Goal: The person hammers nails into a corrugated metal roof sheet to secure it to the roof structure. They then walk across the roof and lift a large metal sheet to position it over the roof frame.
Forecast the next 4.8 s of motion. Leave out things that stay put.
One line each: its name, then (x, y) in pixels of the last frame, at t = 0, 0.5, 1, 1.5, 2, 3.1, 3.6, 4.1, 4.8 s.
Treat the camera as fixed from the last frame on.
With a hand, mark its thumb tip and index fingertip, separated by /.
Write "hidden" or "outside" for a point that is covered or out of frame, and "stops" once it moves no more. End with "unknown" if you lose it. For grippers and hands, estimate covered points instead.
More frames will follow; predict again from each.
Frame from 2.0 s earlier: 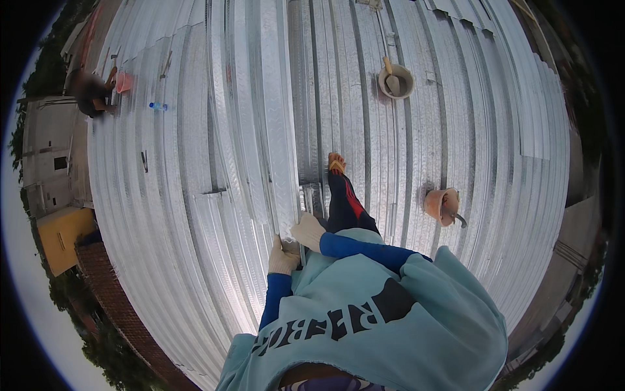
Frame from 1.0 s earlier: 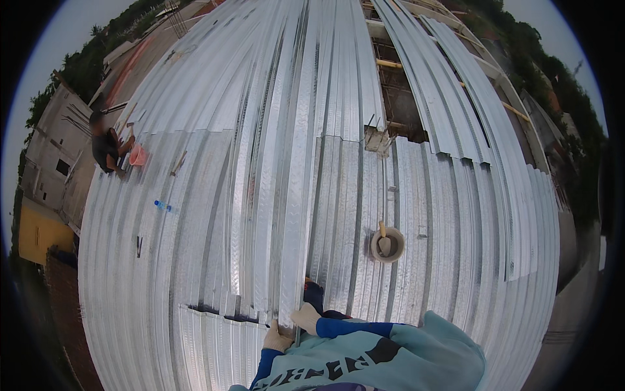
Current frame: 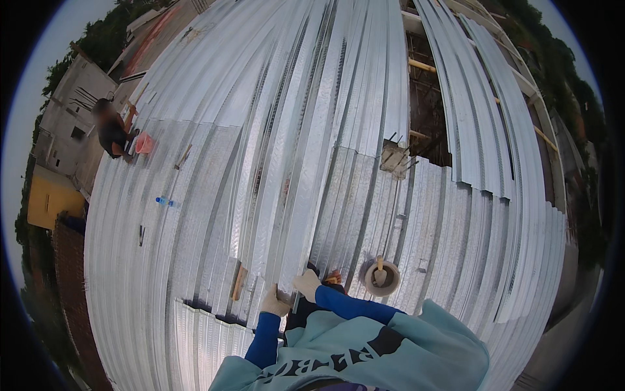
long corrugated metal sheet: (285, 156) (292, 122) (290, 124) (305, 98) (304, 63) (317, 52) (307, 38) (303, 19) (303, 5)
left hand: (274, 285)/(281, 285) (287, 253)/(295, 254) (279, 215)/(285, 216) (301, 192)/(309, 193) (293, 180)/(299, 179) (304, 120)/(308, 120) (292, 100)/(297, 99) (310, 81)/(301, 83) (305, 58)/(298, 62)
right hand: (304, 288)/(302, 286) (311, 243)/(312, 243) (306, 205)/(308, 208) (325, 171)/(325, 176) (328, 171)/(323, 170) (325, 111)/(329, 116) (314, 82)/(315, 86) (313, 73)/(313, 75) (306, 52)/(307, 55)

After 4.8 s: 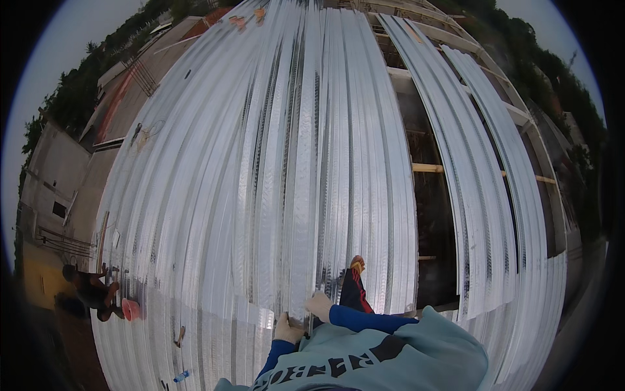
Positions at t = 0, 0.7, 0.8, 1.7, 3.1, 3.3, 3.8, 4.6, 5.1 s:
long corrugated metal sheet: (279, 166) (299, 121) (303, 120) (309, 98) (318, 61) (317, 67) (323, 67) (323, 68) (330, 67)
left hand: (307, 320)/(297, 317) (292, 268)/(297, 272) (298, 262)/(302, 264) (310, 209)/(318, 209) (330, 127)/(337, 127) (329, 131)/(336, 130) (333, 114)/(337, 113) (303, 120)/(313, 126) (307, 108)/(310, 113)
right hand: (307, 307)/(307, 308) (325, 256)/(323, 255) (329, 249)/(327, 248) (333, 199)/(333, 201) (348, 108)/(349, 114) (349, 98)/(348, 103) (346, 91)/(346, 97) (367, 74)/(365, 74) (365, 72)/(365, 72)

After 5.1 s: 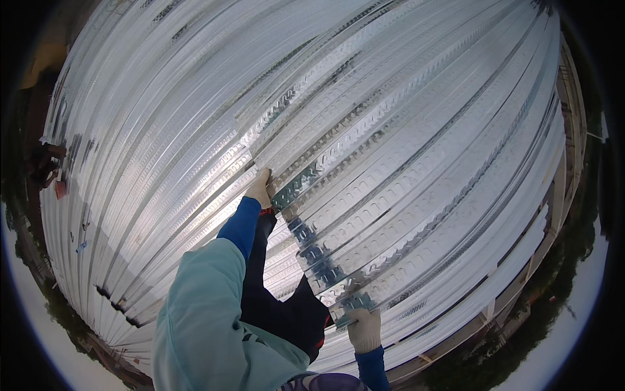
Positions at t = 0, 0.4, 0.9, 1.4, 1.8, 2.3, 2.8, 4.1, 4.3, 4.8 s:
long corrugated metal sheet: (395, 161) (416, 130) (476, 85) (494, 62) (506, 60) (520, 70) (532, 61) (541, 46) (539, 42) (536, 32)
left hand: (273, 174)/(273, 179) (269, 179)/(271, 175) (299, 195)/(289, 168) (312, 169)/(292, 133) (312, 132)/(304, 101) (358, 128)/(350, 101) (414, 101)/(406, 73) (483, 73)/(473, 48) (479, 62)/(471, 39) (472, 35)/(466, 18)
right hand: (351, 315)/(352, 311) (365, 305)/(367, 299) (392, 297)/(398, 289) (437, 259)/(425, 253) (462, 237)/(444, 233) (502, 224)/(480, 229) (520, 192)/(503, 197) (546, 150)/(536, 156) (547, 142)/(536, 146) (547, 118)/(537, 121)

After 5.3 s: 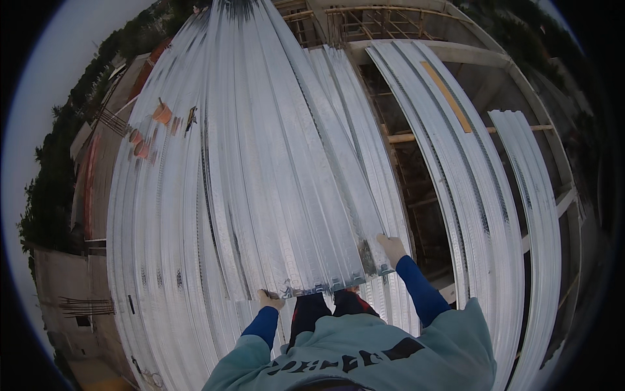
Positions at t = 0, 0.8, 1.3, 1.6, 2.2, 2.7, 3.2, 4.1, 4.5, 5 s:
long corrugated metal sheet: (276, 166) (253, 136) (256, 111) (262, 99) (251, 83) (263, 68) (266, 55) (253, 46) (260, 41) (266, 31)
left hand: (282, 299)/(268, 295) (267, 274)/(249, 268) (248, 232)/(249, 236) (247, 214)/(254, 218) (262, 191)/(245, 191) (260, 166)/(250, 169) (272, 147)/(256, 147) (256, 118)/(243, 120) (260, 114)/(247, 114) (268, 93)/(255, 95)
right hand: (377, 236)/(379, 247) (351, 205)/(351, 217) (348, 166)/(352, 180) (350, 147)/(354, 162) (336, 124)/(342, 137) (332, 100)/(335, 112) (339, 83)/(342, 93) (314, 61)/(318, 70) (316, 55)/(320, 64) (320, 44)/(324, 51)

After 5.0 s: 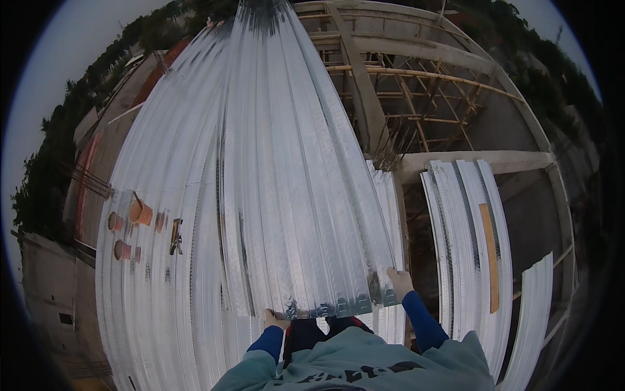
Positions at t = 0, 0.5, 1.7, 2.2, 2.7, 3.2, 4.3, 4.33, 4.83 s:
long corrugated metal sheet: (296, 176) (290, 166) (290, 149) (292, 127) (299, 147) (310, 180) (321, 214) stops
left hand: (291, 320)/(272, 312) (296, 308)/(276, 299) (281, 270)/(266, 262) (298, 252)/(279, 249) (283, 241)/(288, 242) (289, 243)/(293, 246) (300, 240)/(305, 241) (299, 239)/(305, 241) (310, 237)/(305, 240)
right hand: (389, 269)/(390, 281) (392, 254)/(391, 264) (373, 211)/(374, 224) (379, 201)/(379, 212) (375, 208)/(376, 217) (373, 203)/(372, 210) (377, 211)/(378, 217) stops

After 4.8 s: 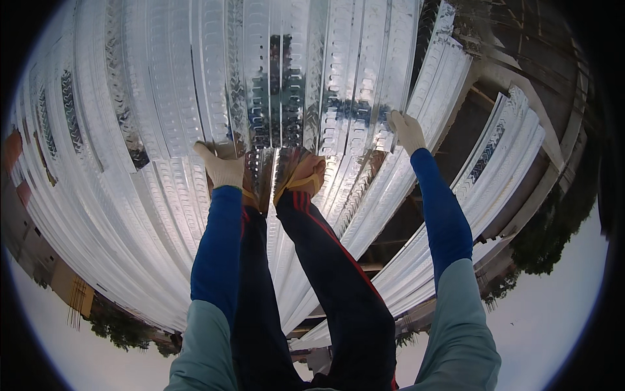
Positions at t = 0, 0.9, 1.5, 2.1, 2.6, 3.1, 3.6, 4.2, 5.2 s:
left hand: (226, 142)/(214, 136) (231, 316)/(235, 323) (131, 366)/(132, 333) (131, 327)/(140, 322) (88, 294)/(99, 285) (132, 329)/(136, 320) (149, 340)/(151, 319) (153, 335)/(155, 321) (128, 300)/(135, 299)
right hand: (395, 112)/(393, 125) (371, 309)/(372, 301) (471, 273)/(458, 254) (365, 305)/(364, 293) (338, 354)/(335, 342) (335, 323)/(337, 314) (361, 300)/(363, 291) (351, 308)/(356, 298) (338, 343)/(338, 334)

